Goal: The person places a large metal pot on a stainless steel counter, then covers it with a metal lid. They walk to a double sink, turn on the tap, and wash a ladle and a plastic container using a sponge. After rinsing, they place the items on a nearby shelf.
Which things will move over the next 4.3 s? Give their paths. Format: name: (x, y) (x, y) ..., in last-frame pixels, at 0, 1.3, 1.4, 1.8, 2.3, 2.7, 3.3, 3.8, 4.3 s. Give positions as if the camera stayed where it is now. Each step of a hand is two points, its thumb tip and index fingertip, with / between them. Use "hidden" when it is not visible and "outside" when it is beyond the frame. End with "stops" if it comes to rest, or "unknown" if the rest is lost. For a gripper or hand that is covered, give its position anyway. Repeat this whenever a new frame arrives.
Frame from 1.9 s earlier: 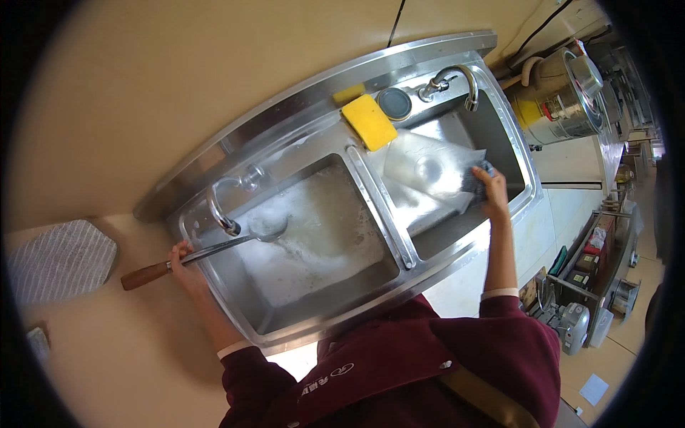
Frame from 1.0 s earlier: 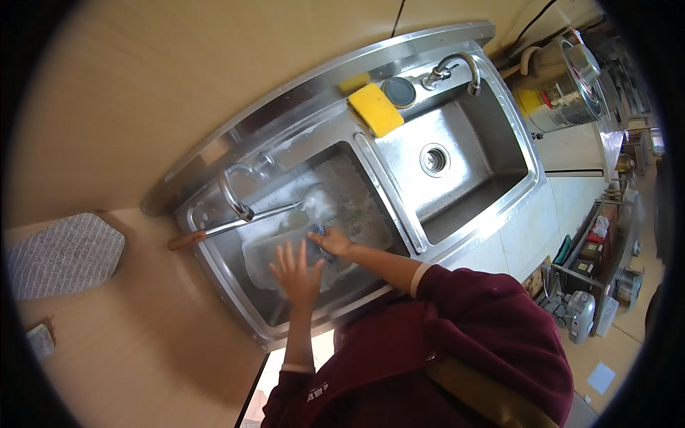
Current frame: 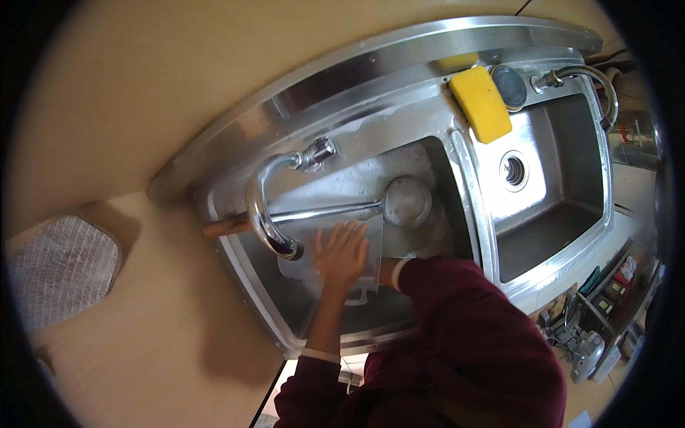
translucent plastic pitcher: (330, 253) (330, 259) (329, 260) (322, 256) (324, 257) (349, 255) (340, 262) (329, 263) (333, 280)
blue-grey scouring pad: hidden hidden hidden (351, 240) (347, 240) (343, 239) (336, 237) (326, 238) (317, 240)
left hand: (364, 241)/(361, 227) (349, 227)/(345, 229) (351, 228)/(348, 230) (357, 266)/(333, 233) (310, 242)/(302, 257) (318, 238)/(315, 260) (306, 248)/(303, 254) (301, 268)/(309, 279) (275, 281)/(307, 293)
right hand: (338, 260)/(340, 249) (343, 244)/(332, 251) (353, 245)/(341, 252) (338, 231)/(331, 229) (317, 265)/(307, 259) (323, 268)/(313, 255) (325, 258)/(335, 243) (406, 223)/(421, 205) (327, 252)/(323, 230)

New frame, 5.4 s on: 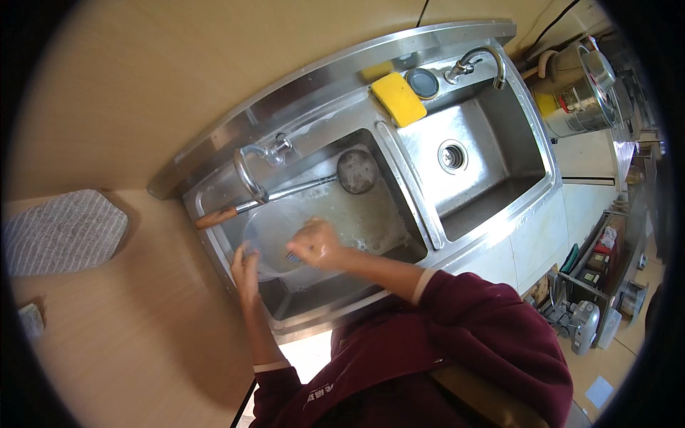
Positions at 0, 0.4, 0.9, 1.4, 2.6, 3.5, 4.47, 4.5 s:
translucent plastic pitcher: (280, 241) (309, 248) (308, 252) (314, 259) (301, 257) (324, 255) (312, 253) (310, 255)
blue-grey scouring pad: (294, 254) (356, 218) hidden hidden hidden (289, 236) (350, 211) (358, 202)
left hand: (253, 250)/(250, 242) (301, 258)/(286, 239) (300, 254)/(290, 243) (305, 254)/(296, 243) (283, 261)/(290, 274) (291, 261)/(300, 272) (271, 267)/(280, 278) (269, 268)/(277, 280)
right hand: (292, 247)/(303, 250) (357, 222)/(360, 220) (295, 263)/(289, 255) (321, 261)/(316, 257) (366, 223)/(371, 208) (295, 240)/(301, 238) (341, 208)/(343, 209) (353, 204)/(354, 207)

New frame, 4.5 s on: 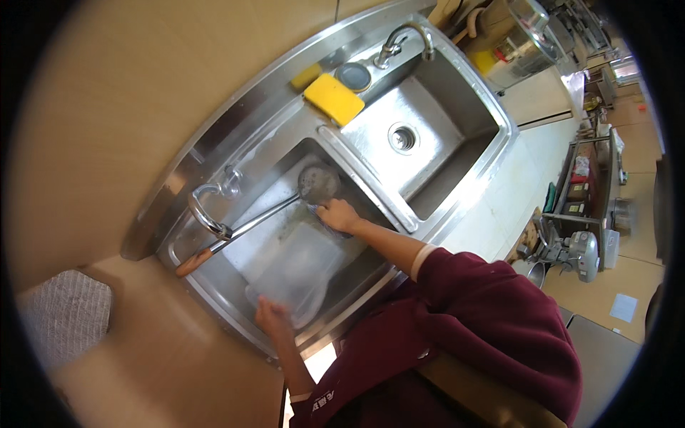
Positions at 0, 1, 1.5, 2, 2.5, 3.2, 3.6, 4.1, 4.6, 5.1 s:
steel ladle with wooden handle: (258, 220) (258, 220) (258, 220) (258, 220) (256, 236) (309, 159) (346, 128) (379, 116) (390, 116) (394, 119)
translucent plastic pitcher: (292, 274) (441, 130) (423, 126) (410, 133) (395, 142) (437, 129) (444, 120) (490, 89) (495, 92) (490, 105)
blue-grey scouring pad: (323, 209) (334, 240) stops
chrome gooseneck tap: (402, 34) (374, 56) (404, 41) stops
left hand: (258, 298)/(269, 307) (418, 130)/(424, 150) (389, 130)/(395, 131) (292, 220)/(276, 225) (270, 226)/(270, 224) (309, 208)/(293, 210) (380, 137)/(377, 143) (394, 114)/(401, 125) (400, 110)/(401, 118) (398, 105)/(399, 120)
right hand: (319, 212)/(321, 215) (377, 59)/(371, 54) (424, 114)/(416, 104) (435, 115)/(434, 125) (434, 124)/(435, 131) (436, 136)/(443, 138) (457, 105)/(458, 119) (473, 70)/(482, 75) (459, 80)/(469, 81) (454, 92)/(465, 92)

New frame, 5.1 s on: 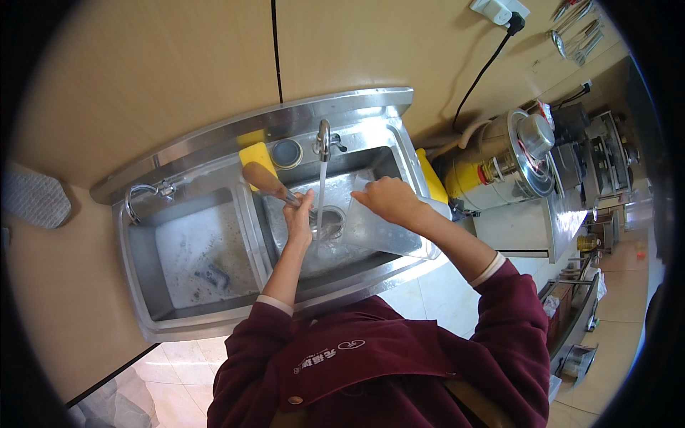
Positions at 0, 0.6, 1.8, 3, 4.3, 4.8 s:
steel ladle with wooden handle: (294, 201) (318, 204) (269, 208) (233, 253) (247, 260) (340, 236)
translucent plastic pitcher: (394, 221) (408, 240) (351, 220) (330, 220) (337, 208) (309, 226)
left hand: (310, 191)/(305, 204) (331, 196)/(328, 201) (274, 185)/(273, 200) (161, 282)/(181, 281) (198, 269)/(213, 270) (318, 261)/(301, 264)
right hand: (353, 197)/(375, 201) (394, 208)/(412, 221) (354, 205)/(367, 213) (284, 237)/(282, 234) (355, 207)/(359, 221) (347, 215)/(352, 229)

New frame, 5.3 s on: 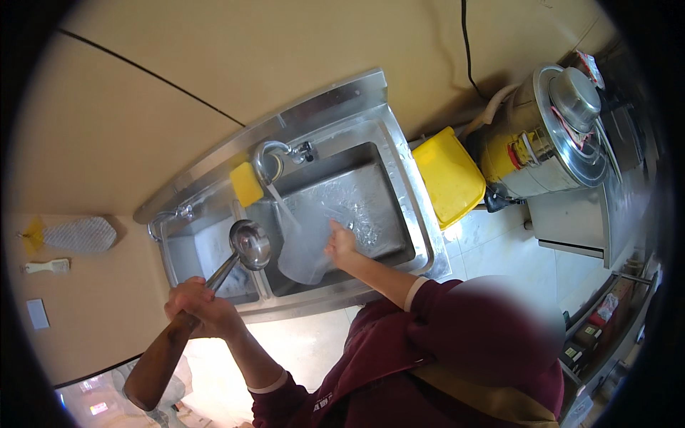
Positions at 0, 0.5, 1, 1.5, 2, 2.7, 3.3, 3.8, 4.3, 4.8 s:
steel ladle with wooden handle: (214, 284) (213, 278) (214, 247) (276, 216) (303, 211) (280, 253) (296, 245) (278, 257) (269, 251) (345, 255)
translucent plastic pitcher: (305, 242) (296, 220) (315, 220) (331, 203) (328, 196) (306, 212) (303, 216) (326, 229) (426, 223) (436, 254)
left hand: (178, 298)/(189, 298) (184, 276)/(197, 284) (188, 241)/(209, 251) (266, 191)/(264, 194) (290, 189)/(298, 192) (295, 233)/(285, 227) (305, 237)/(297, 239) (274, 238)/(272, 244) (248, 232)/(250, 238) (369, 237)/(364, 205)
right hand: (331, 220)/(332, 235) (315, 233)/(330, 237) (306, 227)/(322, 223) (302, 202)/(308, 185) (300, 186)/(313, 165) (322, 183)/(337, 188) (312, 159)/(306, 148) (340, 199)/(339, 212) (335, 209)/(360, 205) (412, 220)/(425, 219)

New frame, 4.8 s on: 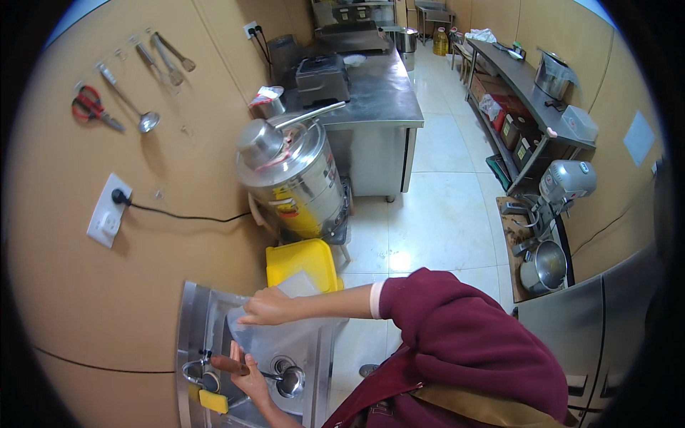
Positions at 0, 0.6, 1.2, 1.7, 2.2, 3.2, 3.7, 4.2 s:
steel ladle with wooden handle: (257, 372) (261, 289) (400, 84) (409, 38) (418, 11) (369, 4) outside outside
translucent plastic pitcher: (280, 319) (296, 217) (442, 105) (479, 81) (491, 122) outside (313, 5) outside
left hand: (248, 352)/(233, 344) (257, 264)/(245, 263) (404, 81)/(401, 77) (389, 21)/(386, 19) (410, 6)/(413, 10) (369, 1)/(366, 4) outside outside
right hand: (243, 324)/(258, 315) (289, 210)/(286, 214) (448, 106)/(446, 108) (486, 79)/(487, 79) (491, 121)/(495, 125) outside (311, 2)/(311, 3) outside/(339, 1)

